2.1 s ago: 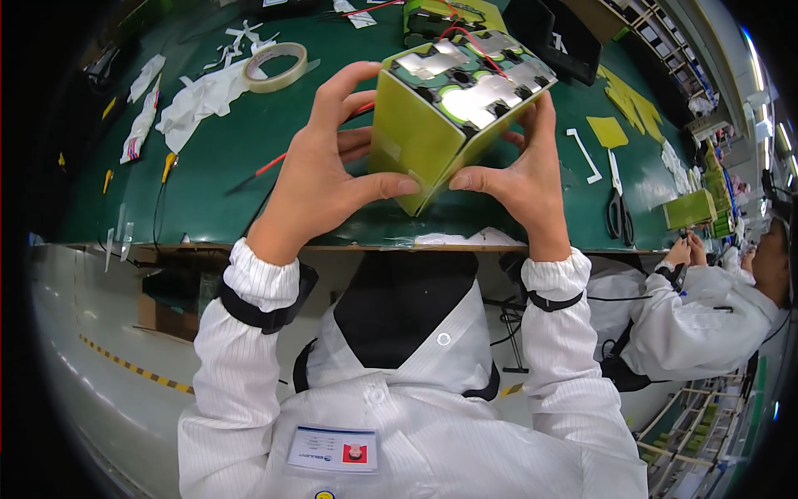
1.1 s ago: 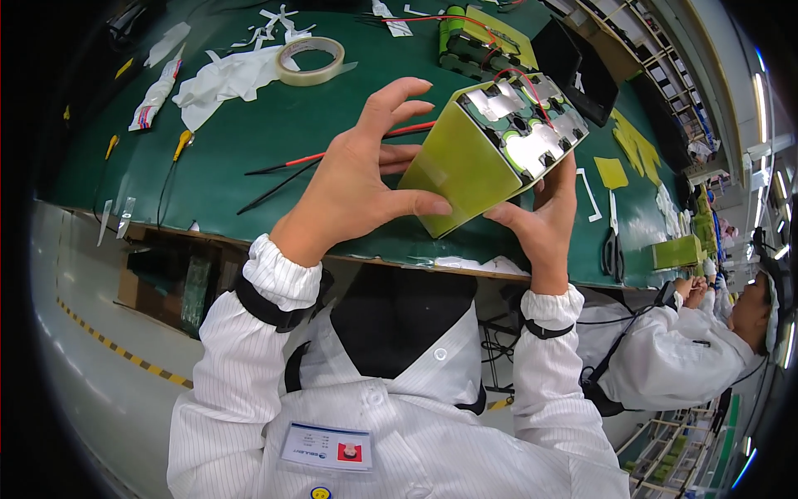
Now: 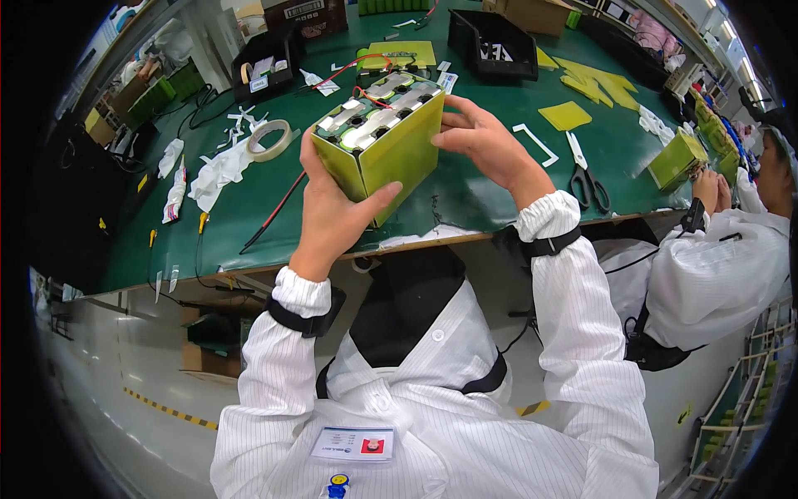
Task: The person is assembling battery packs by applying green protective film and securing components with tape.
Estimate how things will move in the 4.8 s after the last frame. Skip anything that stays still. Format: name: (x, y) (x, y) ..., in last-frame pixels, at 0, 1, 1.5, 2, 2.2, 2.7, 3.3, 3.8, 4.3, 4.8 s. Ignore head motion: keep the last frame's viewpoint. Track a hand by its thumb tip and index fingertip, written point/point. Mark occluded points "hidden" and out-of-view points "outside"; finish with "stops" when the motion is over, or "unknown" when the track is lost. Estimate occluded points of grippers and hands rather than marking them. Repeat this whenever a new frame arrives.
battery pack wrapped in yellow-green sheets: (379, 143) (396, 153) (383, 158) (371, 155) (363, 161) (309, 125) (330, 152) (334, 177) (326, 71) (346, 158)
left hand: (398, 185)/(320, 123) (328, 173)/(328, 105) (380, 249)/(330, 122) (315, 217)/(302, 121) (292, 210)/(294, 130) (235, 203)/(274, 172) (237, 225)/(243, 176) (233, 198)/(225, 147) (194, 165)/(221, 95) (279, 212)/(254, 139)
right hand: (436, 138)/(437, 103) (485, 127)/(443, 116) (489, 139)/(442, 131) (473, 129)/(435, 131) (447, 131)/(427, 138) (321, 192)/(409, 128) (334, 231)/(414, 164) (367, 183)/(402, 153) (291, 99)/(360, 84) (374, 147)/(398, 113)

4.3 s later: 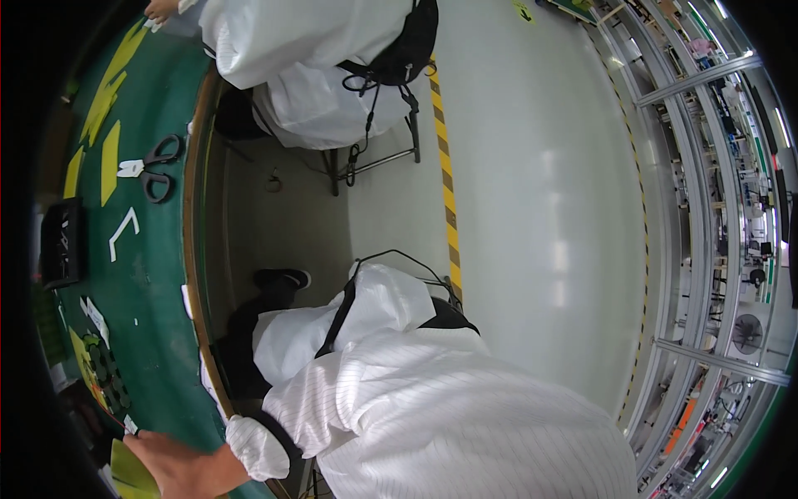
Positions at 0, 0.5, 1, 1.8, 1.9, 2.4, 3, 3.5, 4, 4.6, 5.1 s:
battery pack wrapped in yellow-green sheets: (132, 474) (182, 468) (130, 440) (169, 465) (168, 465) (174, 474) stops
left hand: outside outside (227, 443)/(178, 479) (209, 441)/outside (215, 443)/outside outside outside outside outside outside outside
right hand: outside/(128, 451) (168, 469)/(133, 424) (169, 442)/(100, 371) (217, 447)/(156, 412) (227, 443)/(155, 413) (178, 423)/(134, 415) (262, 495)/outside (264, 484)/outside (265, 498)/outside (253, 480)/outside (258, 493)/outside

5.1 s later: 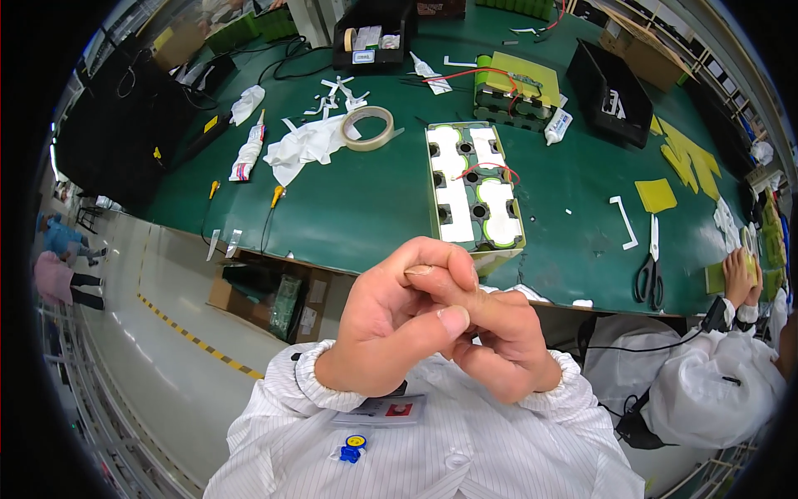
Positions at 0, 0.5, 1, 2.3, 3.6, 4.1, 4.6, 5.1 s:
left hand: (446, 323)/(468, 274) (412, 307)/(427, 261) (410, 303)/(426, 256) (402, 294)/(417, 246) (387, 287)/(402, 243) (341, 295)/(353, 250) (308, 313)/(315, 267) (306, 311)/(309, 262)
right hand: (469, 345)/(419, 261) (445, 340)/(383, 253) (441, 337)/(380, 246) (442, 338)/(374, 245) (424, 340)/(364, 244) (390, 343)/(321, 253) (358, 361)/(287, 272) (357, 366)/(283, 272)

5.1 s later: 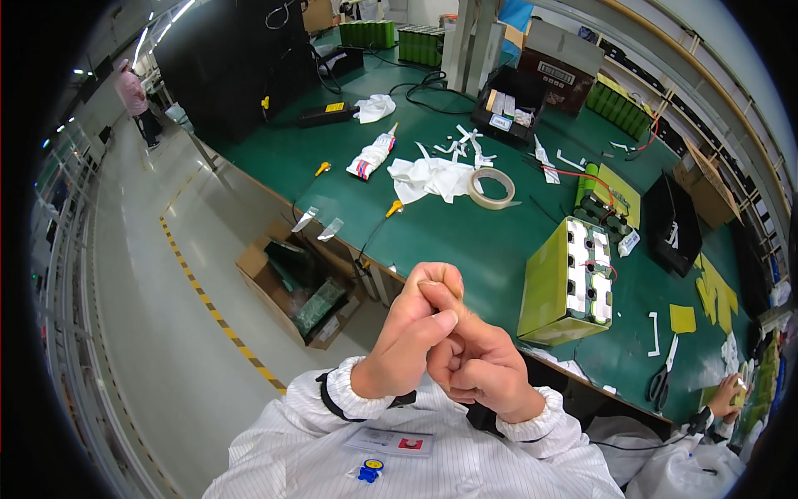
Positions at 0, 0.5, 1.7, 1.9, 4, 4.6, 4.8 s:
left hand: (439, 324)/(454, 283) (459, 336)/(471, 293) (455, 331)/(464, 292) (457, 316)/(451, 306) (139, 352)/(85, 280) (507, 367)/(498, 297) (552, 360)/(522, 284)
right hand: (460, 385)/(420, 281) (468, 385)/(431, 289) (475, 392)/(427, 291) (453, 391)/(410, 308) unknown

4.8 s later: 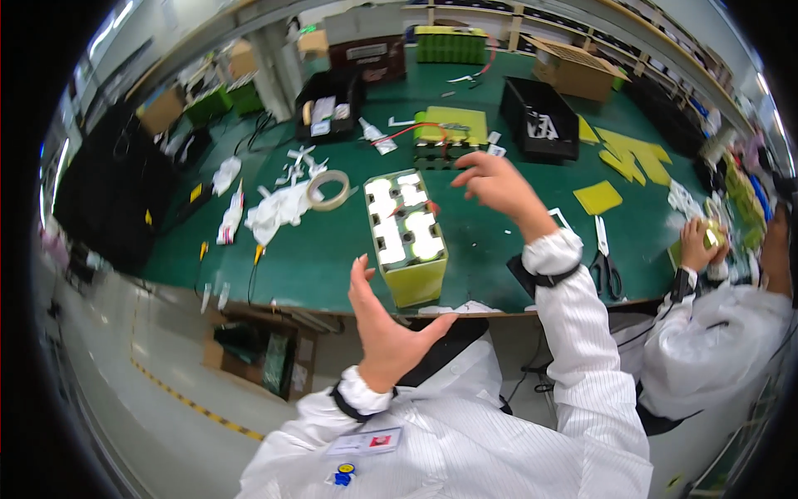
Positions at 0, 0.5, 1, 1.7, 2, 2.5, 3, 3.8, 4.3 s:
battery pack wrapped in yellow-green sheets: (407, 235) (366, 230) (357, 228) (359, 217) (372, 203) (330, 231) (318, 229) (334, 244) (354, 251)
left hand: (441, 312)/(357, 262) (368, 283)/(314, 225) (354, 256)/(299, 216) (306, 177)/(333, 173) (305, 181)/(355, 167) (332, 221)/(377, 200) (312, 259)/(337, 201) (326, 244)/(371, 215) (284, 263)/(313, 230)
right hand: (470, 187)/(454, 167) (432, 220)/(425, 204) (425, 238)/(405, 182) (384, 199)/(402, 174) (347, 169)/(409, 136) (339, 170)/(368, 136) (344, 311)/(381, 294) (385, 335)/(421, 305) (373, 349)/(396, 254)

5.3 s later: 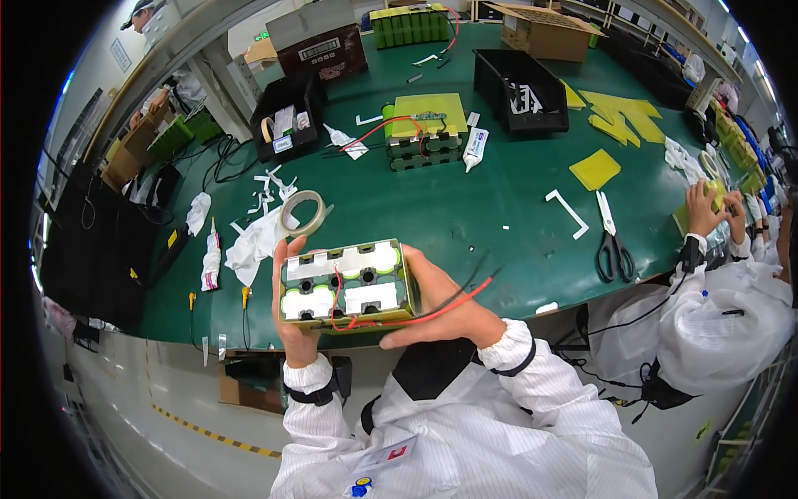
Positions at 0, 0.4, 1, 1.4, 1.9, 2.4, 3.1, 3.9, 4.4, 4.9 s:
battery pack wrapped in yellow-green sheets: (347, 287) (348, 296) (351, 303) (368, 301) (383, 296) (390, 276) (410, 261) (392, 264) stops
left hand: (285, 328)/(281, 241) (296, 314)/(293, 265) (305, 372)/(294, 259) (331, 365)/(320, 270) (357, 366)/(333, 273) (369, 343)/(325, 259) (384, 337)/(347, 269) (374, 322)/(314, 274) (383, 324)/(322, 273) (376, 342)/(301, 283)
right hand: (385, 339)/(389, 249) (391, 337)/(385, 262) (391, 349)/(383, 255) (411, 352)/(397, 258) (427, 337)/(411, 247) (441, 311)/(432, 217) (484, 284)/(482, 202) (463, 295)/(462, 210) (456, 290)/(454, 227) (433, 313)/(424, 208)

